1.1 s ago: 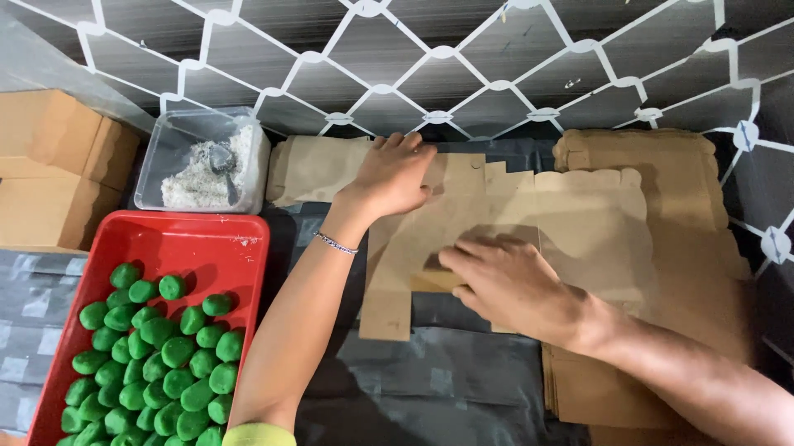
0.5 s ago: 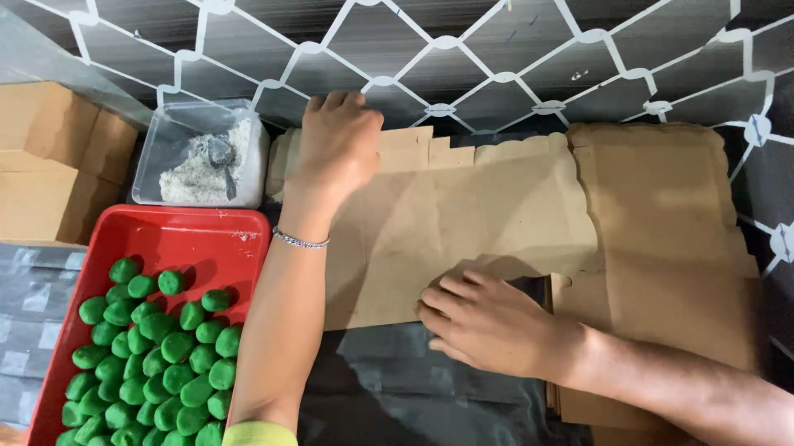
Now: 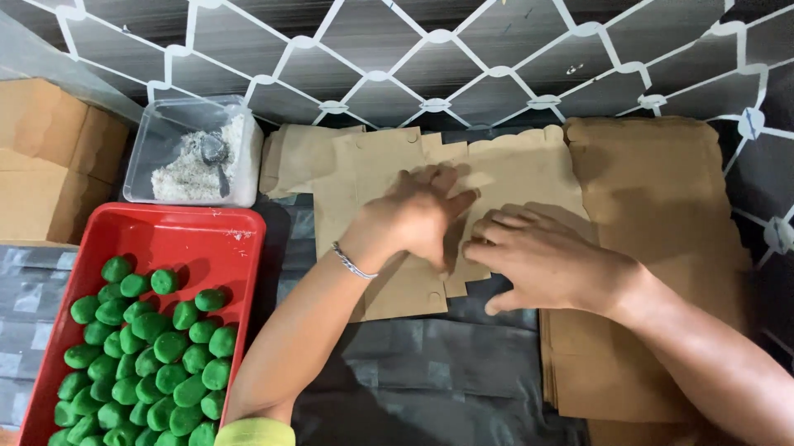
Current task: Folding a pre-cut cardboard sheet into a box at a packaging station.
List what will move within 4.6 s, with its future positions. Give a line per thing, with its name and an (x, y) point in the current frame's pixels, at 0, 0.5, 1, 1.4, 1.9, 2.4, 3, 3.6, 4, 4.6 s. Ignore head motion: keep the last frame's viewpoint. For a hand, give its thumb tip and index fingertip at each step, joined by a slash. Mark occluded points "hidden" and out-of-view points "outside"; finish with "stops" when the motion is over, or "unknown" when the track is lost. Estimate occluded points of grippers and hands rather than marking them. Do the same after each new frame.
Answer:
left hand: (447, 272)/(476, 191) (433, 279)/(474, 192) (449, 235)/(469, 194) (448, 236)/(472, 194) (446, 236)/(471, 194) (447, 236)/(471, 194) (449, 262)/(472, 199) (440, 254)/(470, 198) (438, 252)/(470, 199) (457, 256)/(470, 198)
right hand: (491, 308)/(469, 254) (471, 264)/(472, 246) (493, 249)/(504, 243) (500, 253)/(514, 260) (481, 252)/(495, 256) (463, 251)/(476, 237) (468, 254)/(480, 241) (475, 251)/(479, 241) (477, 253)/(478, 241) (468, 257)/(470, 235)

